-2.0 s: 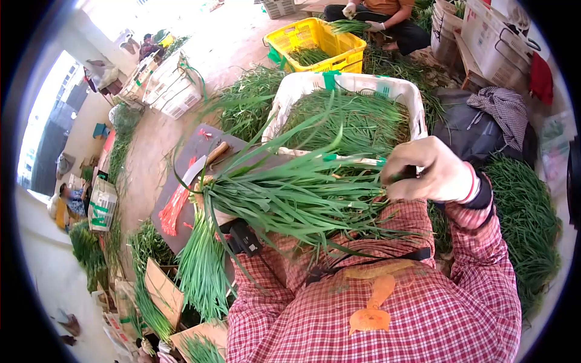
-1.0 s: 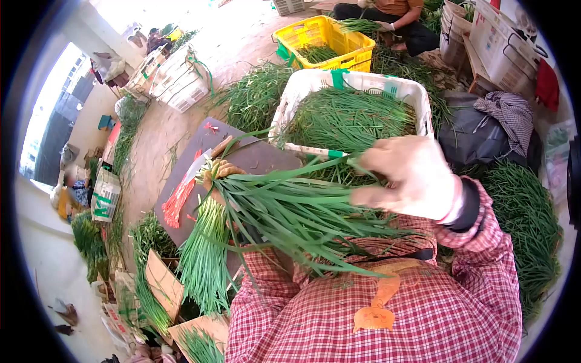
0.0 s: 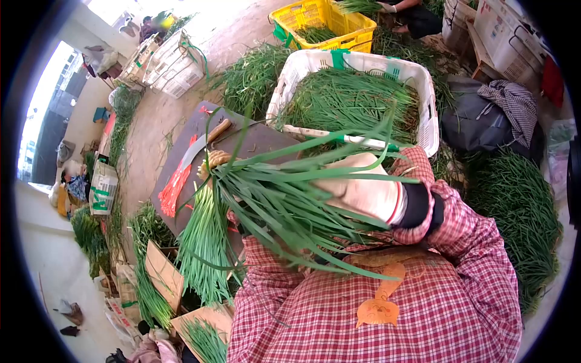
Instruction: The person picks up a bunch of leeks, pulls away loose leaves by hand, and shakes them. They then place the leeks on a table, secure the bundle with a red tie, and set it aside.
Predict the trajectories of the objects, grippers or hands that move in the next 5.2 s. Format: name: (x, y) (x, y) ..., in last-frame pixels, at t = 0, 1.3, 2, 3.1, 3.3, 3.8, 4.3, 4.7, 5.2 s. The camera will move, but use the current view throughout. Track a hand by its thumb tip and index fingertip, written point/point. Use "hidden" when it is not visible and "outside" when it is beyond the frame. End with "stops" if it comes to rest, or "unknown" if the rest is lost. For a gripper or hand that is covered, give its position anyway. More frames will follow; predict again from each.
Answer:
bunch of green leeks: (277, 198) (278, 182) (277, 185) (284, 184) (287, 184) (284, 185) (285, 179) (284, 180) (276, 177)
left hand: (207, 163)/(221, 149) (204, 162)/(216, 150) (208, 163)/(220, 151) (214, 157)/(227, 147) (218, 155)/(231, 144) (206, 162)/(217, 152) (208, 163)/(218, 153) (206, 169)/(215, 159) (209, 168)/(220, 160)
right hand: (321, 194)/(313, 182) (345, 196)/(337, 177) (324, 194)/(324, 191) (404, 178)/(416, 167) (381, 200)/(390, 156) (451, 153)/(418, 176) (372, 134)/(354, 144) (383, 178)/(389, 164) (378, 172)/(375, 161)

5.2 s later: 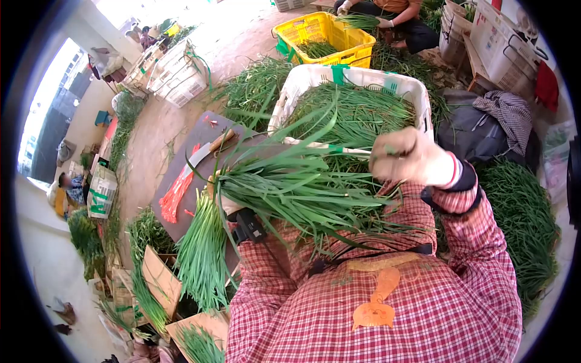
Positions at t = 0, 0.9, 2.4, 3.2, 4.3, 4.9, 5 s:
bunch of green leeks: (277, 186) (284, 161) (293, 156) (306, 151) (302, 147) (302, 139) (304, 140)
left hand: (212, 176)/(223, 168) (216, 172)/(226, 162) (224, 157)/(232, 155) (235, 163)/(251, 150) (229, 162)/(243, 149) (229, 157)/(244, 142) (225, 158)/(239, 141)
right hand: (375, 175)/(372, 166) (358, 181)/(377, 162) (368, 106)/(358, 112) (367, 161)/(376, 153) (388, 264)/(379, 261) (332, 206)/(332, 200) (348, 278)/(350, 268)

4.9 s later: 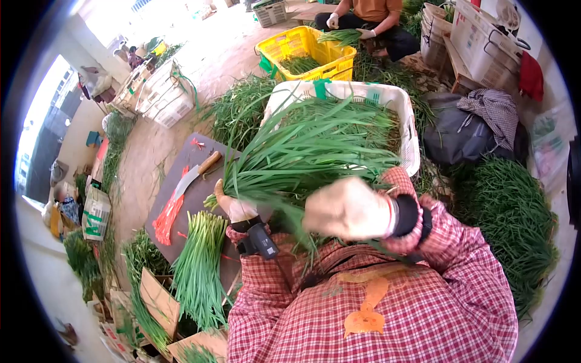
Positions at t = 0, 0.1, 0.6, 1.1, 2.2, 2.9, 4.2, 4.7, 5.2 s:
bunch of green leeks: (286, 159) (287, 160) (281, 165) (278, 166) (261, 178) (265, 157) (248, 238) (247, 235) (241, 225)
left hand: (217, 180)/(230, 165) (213, 182)/(224, 165) (216, 184)/(225, 161) (215, 184)/(216, 166) (203, 189)/(211, 173) (208, 180)/(215, 165) (157, 217)/(161, 206) (157, 214)/(162, 204) (159, 217)/(160, 210)
right hand: (313, 226)/(313, 220) (329, 294)/(332, 284) (332, 194)/(337, 184) (408, 211)/(404, 196) (440, 159)/(423, 180) (316, 195)/(318, 190) (366, 168)/(359, 172) (330, 161)/(323, 164) (356, 190)/(349, 192)

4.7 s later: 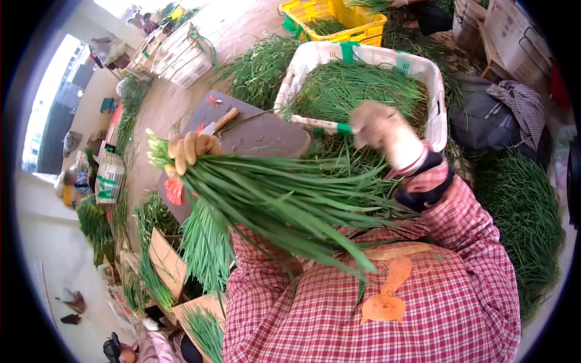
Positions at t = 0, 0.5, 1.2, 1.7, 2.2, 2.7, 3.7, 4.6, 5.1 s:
bunch of green leeks: (263, 195) (257, 184) (257, 156) (236, 106) (239, 83) (239, 75) (239, 70) (133, 139) (163, 252)
left hand: (164, 171)/(171, 160) (168, 175)/(169, 167) (176, 153)/(189, 136) (167, 128)/(183, 112) (156, 111)/(171, 97) (147, 107)/(163, 85) (157, 90)/(170, 74) (72, 177)/(76, 171) (172, 205)/(156, 202)
right hand: (363, 120)/(354, 122) (385, 156)/(377, 158) (396, 152)/(388, 153) (384, 143)/(378, 148) (364, 167)/(341, 141) (375, 181)/(373, 182) (349, 160)/(340, 153) (305, 178)/(296, 181) (327, 195)/(324, 185)

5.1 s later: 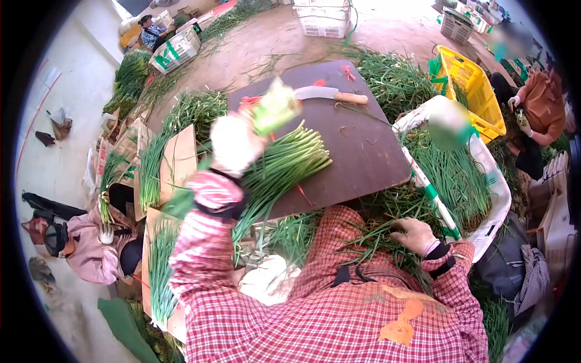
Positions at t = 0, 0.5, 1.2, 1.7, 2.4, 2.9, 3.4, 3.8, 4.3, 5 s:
bunch of green leeks: (213, 168) (247, 171) (249, 174) (256, 174) (256, 170) (258, 164) (262, 165) (260, 167) (257, 167) (242, 179)
left hand: (264, 132)/(250, 114) (288, 156)/(281, 141) (219, 211)/(210, 201) (225, 217)/(214, 205) (292, 175)/(282, 140) (280, 163)/(275, 134) (292, 174)/(277, 137) (292, 174)/(277, 137) (295, 170)/(280, 137) (313, 195)/(294, 156)
right hand: (393, 235)/(394, 225) (295, 164)/(288, 130) (300, 170)/(290, 135) (282, 199)/(283, 203) (312, 157)/(313, 159) (299, 159)/(289, 133) (326, 144)/(328, 138) (382, 126)/(387, 130) (312, 157)/(311, 159) (295, 154)/(287, 137)

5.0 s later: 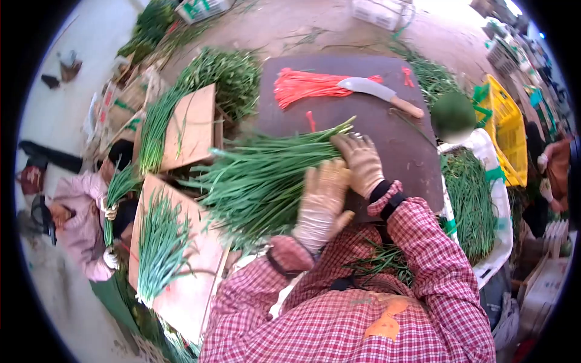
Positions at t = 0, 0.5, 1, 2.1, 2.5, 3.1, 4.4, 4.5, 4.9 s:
bunch of green leeks: (272, 174) (276, 174) (280, 176) (285, 160) (288, 162) (293, 177) (296, 189) (300, 183) (284, 177)
red tie: (310, 121) (310, 121) (310, 121) (320, 143) (324, 151) (322, 177) (319, 180) (324, 175) (327, 166)
left hand: (351, 212)/(344, 167) (335, 191)/(316, 140) (332, 197)/(317, 145) (330, 178)/(322, 139) (323, 118)/(320, 118) (329, 154)/(328, 161) (318, 160)/(314, 160) (322, 153)/(320, 154) (327, 153)/(327, 153)
right hand: (341, 159)/(336, 136) (363, 164)/(366, 151) (339, 199)/(347, 194) (338, 165)/(339, 159) (326, 142)/(328, 136) (333, 179)/(329, 164) (339, 188)/(339, 181) (343, 182)/(343, 177) (335, 163)/(336, 160)

